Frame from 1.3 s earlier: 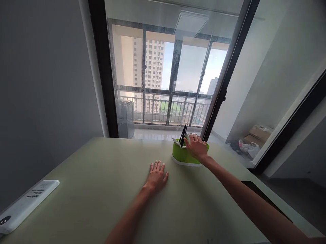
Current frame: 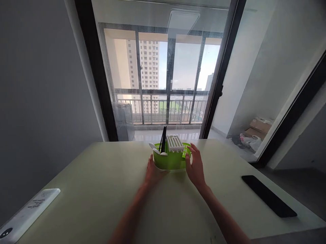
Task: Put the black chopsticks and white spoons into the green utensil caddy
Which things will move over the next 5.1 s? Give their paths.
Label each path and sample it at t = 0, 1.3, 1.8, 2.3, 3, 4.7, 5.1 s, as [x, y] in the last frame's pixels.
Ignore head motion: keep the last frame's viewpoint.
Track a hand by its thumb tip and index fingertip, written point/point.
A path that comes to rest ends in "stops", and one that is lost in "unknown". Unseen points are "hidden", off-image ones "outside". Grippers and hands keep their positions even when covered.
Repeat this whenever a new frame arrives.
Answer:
bunch of black chopsticks: [163, 140] [172, 139] [172, 139] [174, 135] [121, 168] [108, 197] [108, 197]
left hand: [167, 172]/[154, 152] [167, 132]/[163, 128] [169, 132]/[166, 130] [167, 126]/[164, 124] [118, 143]/[117, 143] [114, 156]/[105, 152] [130, 142]/[130, 132]
right hand: [187, 154]/[186, 146] [193, 170]/[189, 170] stops

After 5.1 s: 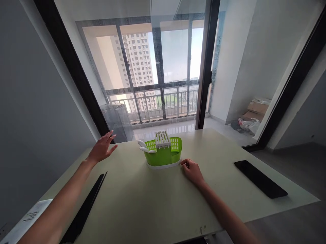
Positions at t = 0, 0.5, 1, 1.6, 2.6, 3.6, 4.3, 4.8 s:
bunch of white spoons: [144, 147] [144, 147] [144, 147] [144, 147] hidden [133, 142] hidden hidden
left hand: [118, 146]/[117, 136] [141, 159]/[155, 152] [143, 156]/[155, 158] [138, 152]/[151, 155] [142, 161]/[155, 139] [149, 148]/[148, 144] unknown

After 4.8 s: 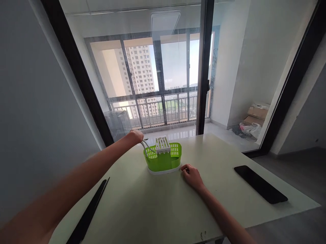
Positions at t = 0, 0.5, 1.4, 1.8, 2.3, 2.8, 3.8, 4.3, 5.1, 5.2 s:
bunch of white spoons: hidden [122, 144] [118, 176] [119, 178] [118, 177] [114, 180] [116, 196] [121, 198] [117, 192] [118, 191]

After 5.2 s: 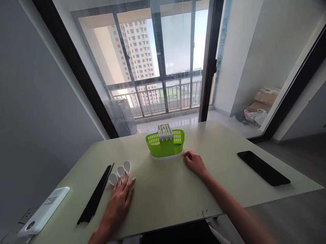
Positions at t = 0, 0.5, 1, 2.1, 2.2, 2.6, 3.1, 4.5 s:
green utensil caddy: [166, 145] [166, 145] [166, 145] [139, 147] [133, 147] [122, 149] stops
bunch of white spoons: [121, 176] [119, 179] [119, 179] [111, 186] stops
left hand: [132, 190]/[135, 179] [124, 193]/[125, 185] [120, 193]/[121, 188] [121, 195]/[123, 190] [122, 195]/[123, 191] [121, 197]/[124, 192] [123, 198]/[125, 192] [153, 191]/[153, 196]
right hand: [183, 155]/[184, 157] [186, 156]/[185, 156] [189, 155]/[189, 147] [157, 163]/[149, 147] [152, 163]/[143, 147] [139, 166]/[131, 150] [157, 164]/[151, 150] [176, 160]/[172, 163]

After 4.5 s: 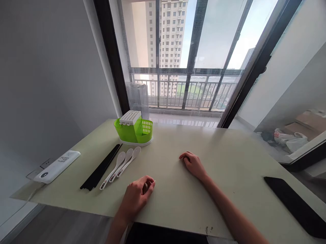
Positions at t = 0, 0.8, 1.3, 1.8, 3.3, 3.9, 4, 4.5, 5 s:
left hand: [155, 182]/[154, 187] [154, 183]/[154, 188] [154, 184]/[154, 188] [154, 184]/[154, 188] [155, 184]/[154, 189] [101, 173]/[97, 167] [99, 175]/[93, 168] [100, 174]/[92, 165] [101, 173]/[96, 169]
right hand: [185, 158]/[180, 160] [188, 148]/[174, 151] [189, 147]/[175, 151] [189, 147]/[175, 151] [186, 149]/[175, 153] [184, 150]/[175, 154] [183, 151]/[174, 154] [182, 153]/[175, 156] [181, 154]/[174, 156]

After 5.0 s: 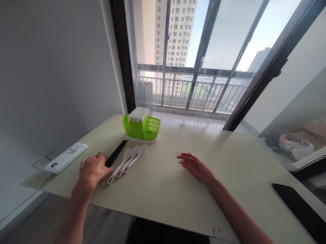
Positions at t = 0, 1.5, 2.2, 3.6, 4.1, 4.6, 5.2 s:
bunch of black chopsticks: [112, 158] [175, 164] [171, 164] [167, 172] stops
bunch of white spoons: [128, 161] [128, 161] [128, 161] [132, 157] [133, 157] [136, 157] [148, 155]
left hand: [108, 166]/[103, 162] [174, 173]/[176, 172] [165, 177]/[168, 164] [130, 163]/[121, 156] [132, 162]/[126, 158] [133, 164]/[132, 162] [144, 164]/[145, 161]
right hand: [189, 153]/[182, 155] [186, 156]/[180, 148] [182, 162]/[181, 151] [188, 158]/[185, 155] stops

